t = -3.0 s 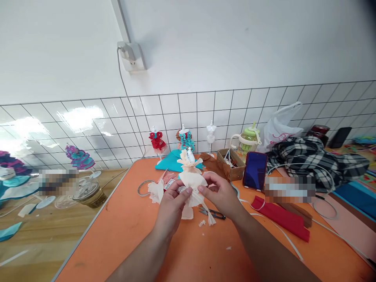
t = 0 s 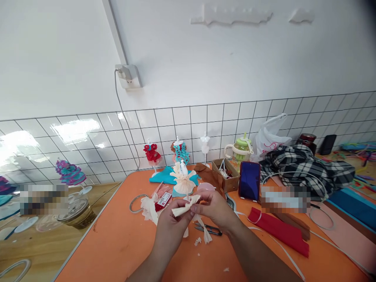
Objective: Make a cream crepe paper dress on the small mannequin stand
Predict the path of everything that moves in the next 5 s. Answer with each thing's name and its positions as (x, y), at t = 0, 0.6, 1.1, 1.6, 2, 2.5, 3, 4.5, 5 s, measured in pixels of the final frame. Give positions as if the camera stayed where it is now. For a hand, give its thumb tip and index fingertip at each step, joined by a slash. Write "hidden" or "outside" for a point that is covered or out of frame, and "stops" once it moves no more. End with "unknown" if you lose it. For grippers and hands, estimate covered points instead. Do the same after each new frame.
small white mannequin stand with cream dress: (183, 181) (182, 179) (213, 183) (215, 181) (213, 182) (214, 181) (216, 182) (215, 189) (217, 188)
fan-shaped cream crepe paper piece: (187, 207) (213, 190) (215, 182) (214, 181) (214, 180) (213, 182) (215, 182) (214, 185) (215, 186)
left hand: (197, 209)/(192, 206) (195, 191)/(194, 191) (211, 205)/(213, 217) (213, 208)/(215, 221) (214, 208)/(216, 222) (213, 208)/(215, 220) (217, 212)/(218, 226) (214, 212)/(217, 228) (217, 214)/(220, 228)
right hand: (191, 206)/(191, 204) (216, 187)/(215, 187) (221, 180)/(220, 178) (221, 179)/(220, 178) (222, 178)/(221, 176) (219, 181)/(219, 178) (222, 182)/(221, 178) (231, 185)/(227, 182) (224, 184)/(233, 182)

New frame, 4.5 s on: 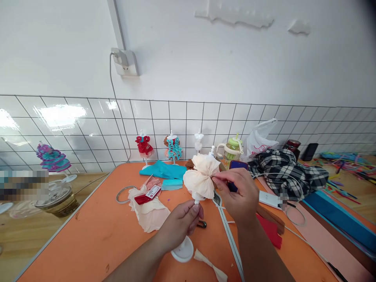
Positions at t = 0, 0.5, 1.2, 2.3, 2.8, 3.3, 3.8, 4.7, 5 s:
small white mannequin stand with cream dress: (202, 182) (204, 182) (204, 181) (197, 185) (163, 230) (165, 232) (168, 229) stops
fan-shaped cream crepe paper piece: (201, 178) (203, 179) (203, 179) (199, 182) (169, 226) (173, 229) stops
left hand: (199, 204)/(201, 219) (202, 206)/(203, 220) (203, 207)/(205, 220) (193, 203)/(197, 206) (155, 227)/(149, 241) (170, 226)/(174, 225) (168, 229)/(170, 232) (169, 228)/(170, 231) (170, 227)/(171, 228)
right hand: (217, 178)/(214, 176) (210, 177)/(219, 177) (221, 178)/(228, 169) (207, 178)/(211, 187) (176, 233)/(172, 219) (176, 238)/(176, 226) (178, 225)/(178, 226) (178, 228)/(180, 229) (179, 226)/(178, 229)

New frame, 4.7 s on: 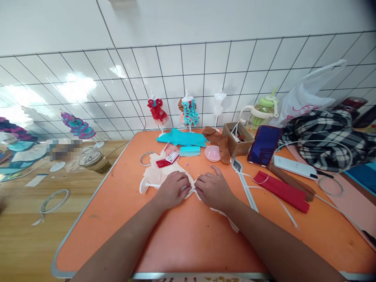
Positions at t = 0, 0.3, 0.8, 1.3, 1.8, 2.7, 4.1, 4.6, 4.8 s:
small white mannequin stand with cream dress: (186, 186) (185, 186) (180, 185) (182, 171) (189, 142) (220, 161) (230, 168) (228, 164) (227, 164)
fan-shaped cream crepe paper piece: (193, 188) (192, 187) (188, 184) (188, 167) (189, 140) (225, 159) (243, 167) (229, 163) (227, 162)
left hand: (189, 187)/(189, 189) (189, 186)/(190, 187) (175, 177)/(177, 178) (168, 176)/(168, 174) (187, 159)/(187, 169) (211, 176)/(209, 187) (217, 183)/(211, 194) stops
right hand: (197, 187)/(199, 188) (199, 186)/(197, 188) (204, 177)/(196, 172) (213, 170)/(210, 168) (217, 166)/(215, 155) (224, 162)/(220, 160) (239, 165)/(241, 165) (251, 159)/(250, 161) (239, 168)/(250, 155)

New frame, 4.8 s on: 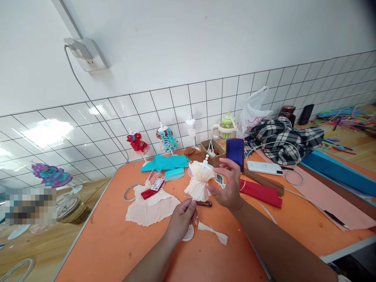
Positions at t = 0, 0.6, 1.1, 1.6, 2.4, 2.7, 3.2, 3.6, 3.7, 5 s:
small white mannequin stand with cream dress: (200, 182) (176, 162) (179, 159) stops
fan-shaped cream crepe paper piece: (200, 180) (177, 162) (179, 160) stops
large cream crepe paper sheet: (152, 208) (152, 208) (152, 208) (152, 208) (152, 208) (153, 226) (158, 227) (147, 237) (142, 257) (162, 231)
left hand: (197, 200)/(196, 213) (185, 179)/(189, 178) (184, 170)/(187, 172) (179, 177)/(177, 168) (151, 213)/(150, 201) (143, 216)/(146, 214) (154, 219)/(155, 203) (147, 207)/(149, 196) (152, 209)/(150, 196) (173, 233)/(169, 206)
right hand: (208, 183)/(214, 170) (209, 176)/(207, 175) (203, 185)/(201, 185) (205, 182)/(203, 181) (202, 198)/(203, 196) (206, 195)/(208, 194) (184, 214)/(186, 211) (165, 239)/(169, 233) (163, 250)/(163, 241) (184, 205)/(183, 204)

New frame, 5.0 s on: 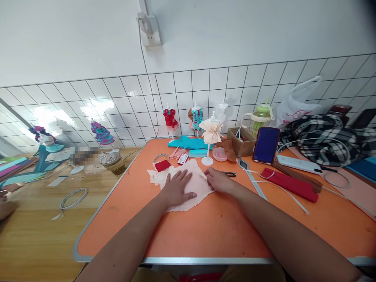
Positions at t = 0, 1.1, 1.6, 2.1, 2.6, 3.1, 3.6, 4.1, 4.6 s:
large cream crepe paper sheet: (189, 186) (182, 189) (177, 199) (177, 199) (177, 199) (185, 197) (191, 186) (194, 181) (193, 183)
small red paper scrap: (162, 165) (168, 159) (172, 160) (168, 162) (168, 158) (176, 156) stops
left hand: (196, 194)/(193, 173) (166, 164)/(163, 164) (168, 166)/(168, 167) (161, 163)/(166, 158) (164, 166)/(169, 166) (183, 172)/(182, 176) (180, 194)/(195, 185) (192, 196)/(194, 181) (183, 208)/(189, 176)
right hand: (208, 175)/(206, 175) (208, 191)/(206, 195) (180, 167)/(180, 167) (168, 172)/(170, 168) (171, 166)/(170, 162) (210, 172)/(204, 174) (203, 195)/(195, 196) (206, 190)/(203, 194) (230, 165)/(227, 166)

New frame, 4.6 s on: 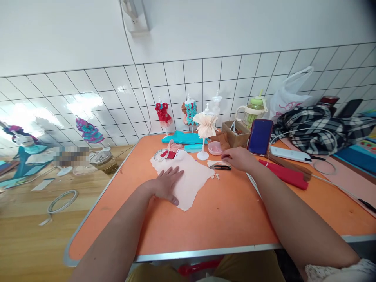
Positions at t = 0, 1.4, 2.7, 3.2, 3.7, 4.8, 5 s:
large cream crepe paper sheet: (188, 179) (180, 173) (187, 162) (178, 158) (175, 156) (176, 156) (179, 156)
black thread snips: (221, 167) (204, 164) (209, 160) (203, 180) (197, 177) stops
small twisted cream paper strip: (214, 163) (233, 156) stops
left hand: (179, 204)/(184, 172) (210, 210)/(217, 235) (184, 165)/(184, 163) (182, 160)/(183, 166) (185, 163)/(185, 165) (185, 163)/(184, 170) (188, 163)/(187, 172)
right hand: (225, 159)/(222, 160) (203, 166)/(200, 165) (206, 161)/(202, 157) (196, 166)/(195, 178) stops

